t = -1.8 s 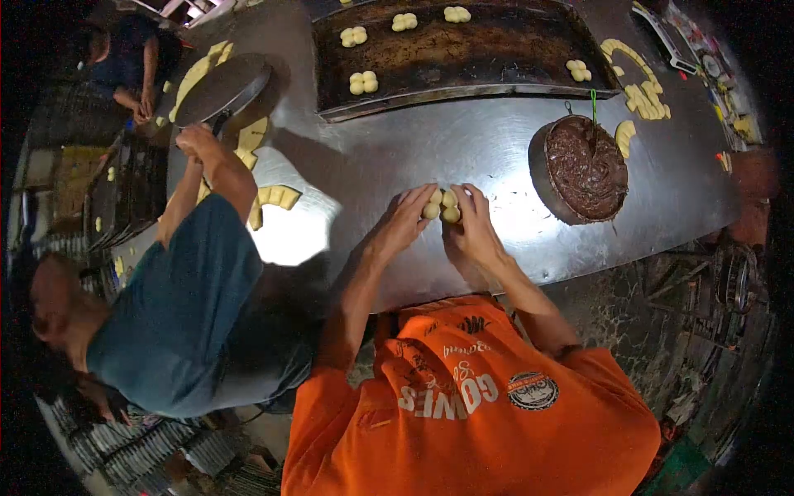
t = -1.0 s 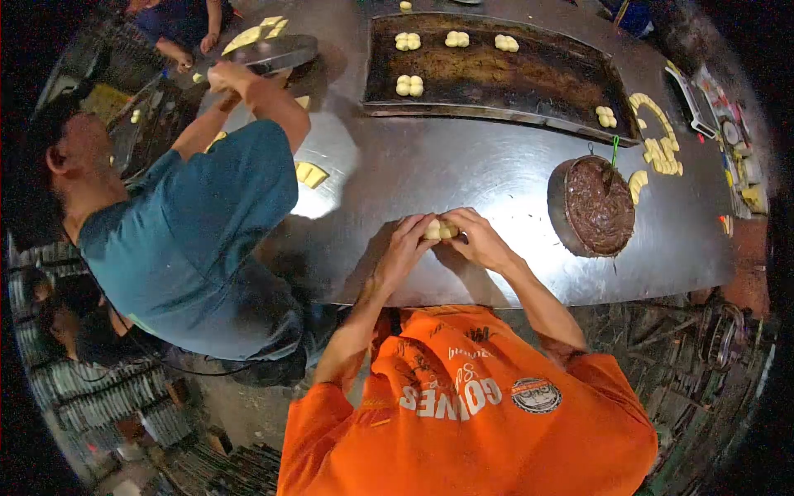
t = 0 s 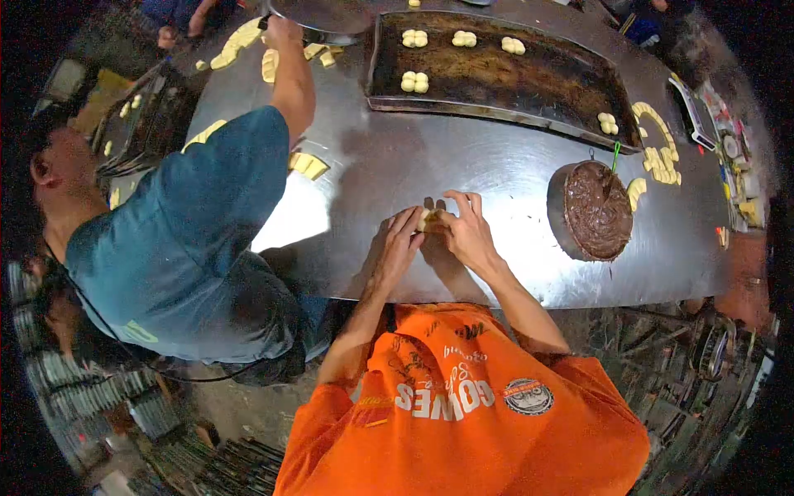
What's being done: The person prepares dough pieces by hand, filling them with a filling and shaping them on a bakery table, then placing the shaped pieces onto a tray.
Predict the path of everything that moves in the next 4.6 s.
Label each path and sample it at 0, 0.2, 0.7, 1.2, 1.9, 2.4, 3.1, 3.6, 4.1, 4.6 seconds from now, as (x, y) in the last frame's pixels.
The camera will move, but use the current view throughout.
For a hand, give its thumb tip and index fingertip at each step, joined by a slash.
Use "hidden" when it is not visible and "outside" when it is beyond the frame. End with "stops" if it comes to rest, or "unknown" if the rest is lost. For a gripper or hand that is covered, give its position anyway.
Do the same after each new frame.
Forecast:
four-ball dough cluster: (431, 219) (428, 219) (430, 217) (433, 213) (410, 217) (459, 92) (467, 85) stops
left hand: (421, 236)/(418, 207) (423, 237)/(421, 207) (456, 217)/(451, 193) (456, 210)/(434, 176) unknown
right hand: (452, 228)/(442, 218) (442, 220)/(435, 214) (489, 200)/(493, 188) (493, 215)/(491, 206) (411, 227)/(415, 193) (457, 105)/(457, 86) (419, 82)/(416, 74) (415, 75)/(414, 69) (402, 89)/(406, 77) (411, 94)/(413, 79)

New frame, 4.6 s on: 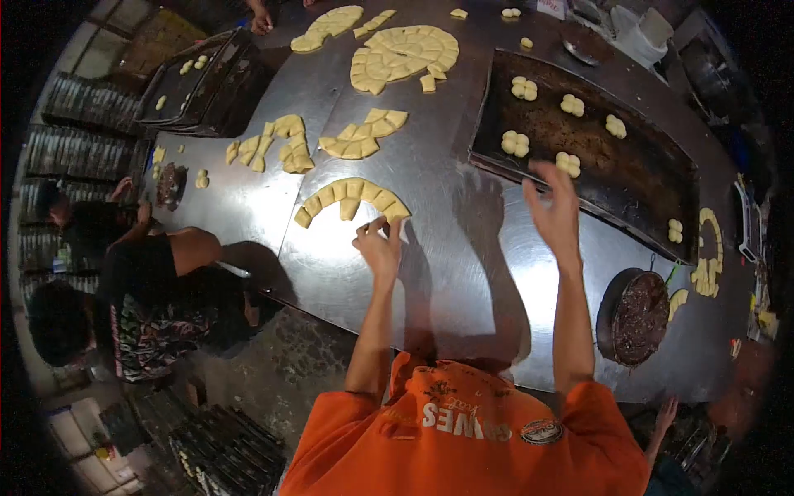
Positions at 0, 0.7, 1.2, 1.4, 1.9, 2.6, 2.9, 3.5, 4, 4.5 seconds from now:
yellow dough piece: hidden (401, 256) (334, 302) (419, 284) stops
yellow dough piece: (397, 212) (447, 220) (546, 305) (470, 278) (434, 267) stops
yellow dough piece: hidden hidden hidden hidden hidden (427, 330) (416, 245) stops
yellow dough piece: hidden hidden hidden hidden hidden (441, 322) (423, 257) (451, 259) stops
yellow dough piece: hidden hidden hidden hidden hidden hidden hidden (493, 254) (422, 216) (422, 216)
yellow dough piece: hidden hidden hidden hidden hidden hidden hidden hidden (475, 289) (447, 236)
yellow dough piece: hidden hidden hidden hidden hidden (350, 293) (309, 276) (351, 315) (256, 333) (377, 275)
left hand: (397, 223)/(378, 216) (401, 286)/(358, 268) (349, 308)/(325, 296) (415, 294)/(405, 275) (339, 188)/(328, 181) (359, 298)/(359, 291) (302, 277)/(310, 263) (346, 310)/(352, 297) (261, 329)/(258, 307) (305, 222)/(295, 223)
right hand: (528, 183)/(533, 165) (459, 294)/(481, 237) (518, 309)/(518, 291) (459, 286)/(453, 269) (453, 290)/(455, 274) (402, 316)/(400, 316) (404, 282)/(401, 277) (475, 310)/(470, 289) (472, 315)/(467, 299) (437, 324)/(431, 316)

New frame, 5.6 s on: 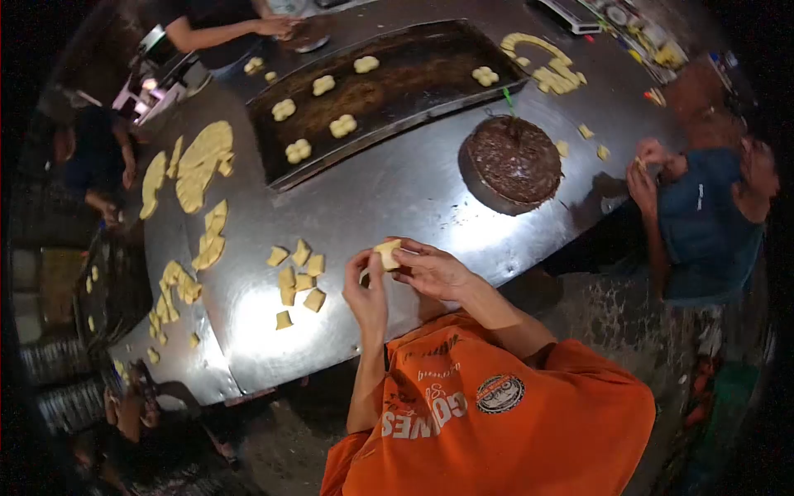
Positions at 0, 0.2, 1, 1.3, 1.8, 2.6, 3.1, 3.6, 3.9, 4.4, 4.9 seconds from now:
yellow dough piece: (387, 254) (454, 243) (494, 200) (436, 228) (383, 250) (353, 265) (375, 271) hidden hidden hidden (389, 255)
yellow dough piece: (314, 300) (314, 300) (314, 300) (314, 300) (314, 300) (314, 300) (314, 300) (314, 300) (312, 294) (306, 305) (274, 348)
left hand: (373, 257)/(372, 252) (425, 258)/(422, 244) (433, 229)/(432, 213) (418, 222)/(412, 202) (377, 264)/(372, 238) (354, 272)/(351, 262) (315, 292)/(297, 278) (302, 321)/(290, 318) (318, 295)/(311, 299) (302, 311)/(293, 305) (272, 357)/(263, 351)
right hand: (399, 252)/(384, 243) (464, 237)/(452, 227) (499, 198)/(488, 193) (457, 223)/(444, 213) (391, 252)/(384, 243) (362, 264)/(357, 254) (391, 279)/(382, 273) (376, 281)/(370, 276) (375, 278)/(368, 271) (373, 269)/(364, 263) (393, 231)/(390, 223)

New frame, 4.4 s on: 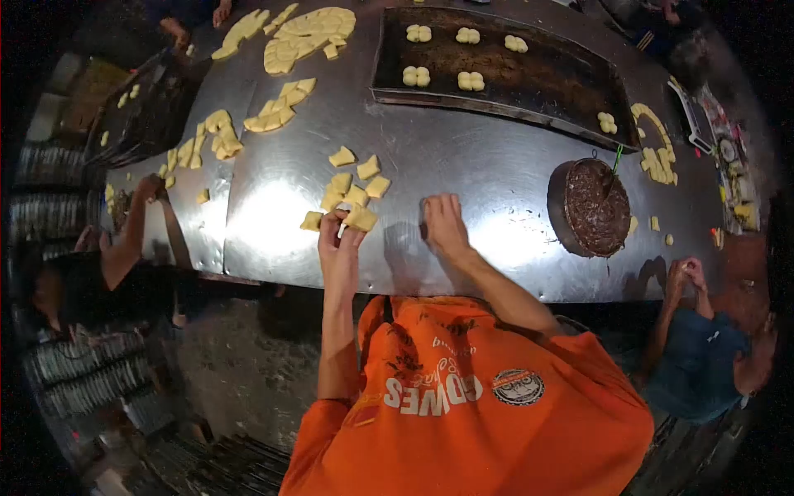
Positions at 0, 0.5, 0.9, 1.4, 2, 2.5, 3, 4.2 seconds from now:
yellow dough piece: hidden (456, 219) (445, 199) stops
yellow dough piece: (360, 219) (299, 245) (384, 208) (480, 225) (585, 221) (569, 228) (503, 208) (462, 213)
left hand: (354, 223)/(347, 213) (293, 253)/(284, 242) (380, 219)/(371, 200) (471, 224)/(469, 217) (506, 234)/(506, 219) (535, 225)/(538, 210) (479, 180)/(485, 168) (449, 214)/(457, 202)
right hand: (433, 222)/(428, 212) (474, 200)/(473, 191) (442, 202)/(441, 186) (490, 231)/(479, 217) (588, 229)/(588, 222) (582, 228)/(576, 215) (512, 231)/(517, 198) (477, 218)/(472, 203)

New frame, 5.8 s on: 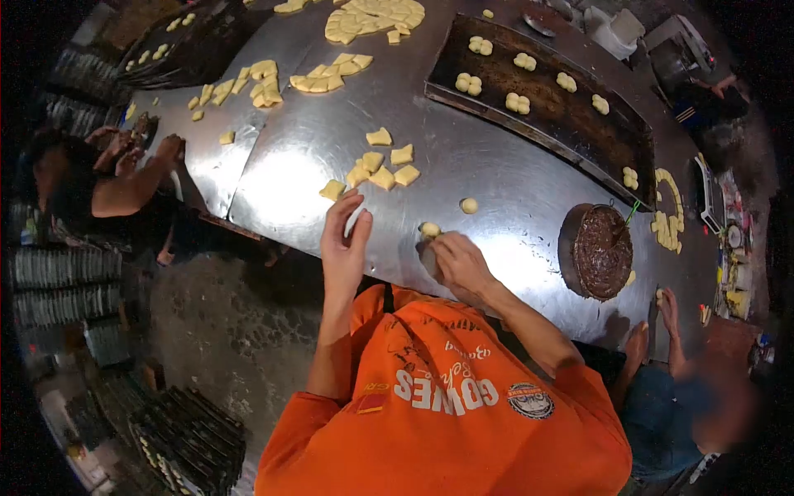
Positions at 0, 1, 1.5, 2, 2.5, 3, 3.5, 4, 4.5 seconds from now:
yellow dough piece: (429, 229) hidden hidden (442, 244) (462, 230) (482, 216) stops
yellow dough piece: (406, 175) (406, 175) (412, 177) (392, 193) (445, 208) (505, 243) (588, 264) (584, 257) (523, 230)
left hand: (368, 215)/(361, 198) (362, 188)/(364, 177) (409, 180)/(406, 167) (394, 196)/(387, 180) (441, 213)/(437, 197) (499, 236)/(495, 232) (514, 228)/(512, 231) (531, 237)/(532, 233) (509, 208)/(513, 197)
right hand: (440, 255)/(435, 245) (422, 239)/(422, 237) (431, 227)/(433, 218) (440, 247)/(443, 232) (464, 211)/(460, 201) (516, 249)/(508, 234) (591, 269)/(593, 262) (589, 259)/(586, 249) (531, 247)/(532, 223)

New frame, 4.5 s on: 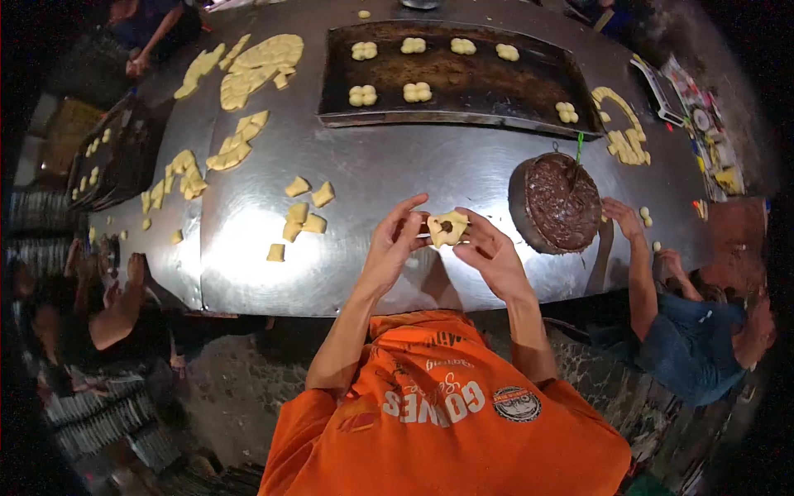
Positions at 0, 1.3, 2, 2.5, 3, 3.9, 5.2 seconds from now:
yellow dough piece: (296, 213) (296, 213) (296, 213) (296, 213) (301, 209) (402, 228) (539, 216)
yellow dough piece: (447, 228) (327, 260) hidden hidden hidden hidden hidden
left hand: (418, 216)/(425, 199) (336, 266)/(324, 254) (269, 281)/(264, 265) (268, 256)/(268, 243) (301, 213)/(294, 206) (398, 243)/(393, 221) (457, 242)/(459, 230)
right hand: (460, 243)/(454, 216) (341, 262)/(339, 249) (355, 273)/(355, 266) (357, 255)/(349, 248) (363, 262)/(360, 253) (405, 240)/(405, 217) (541, 217)/(536, 209)

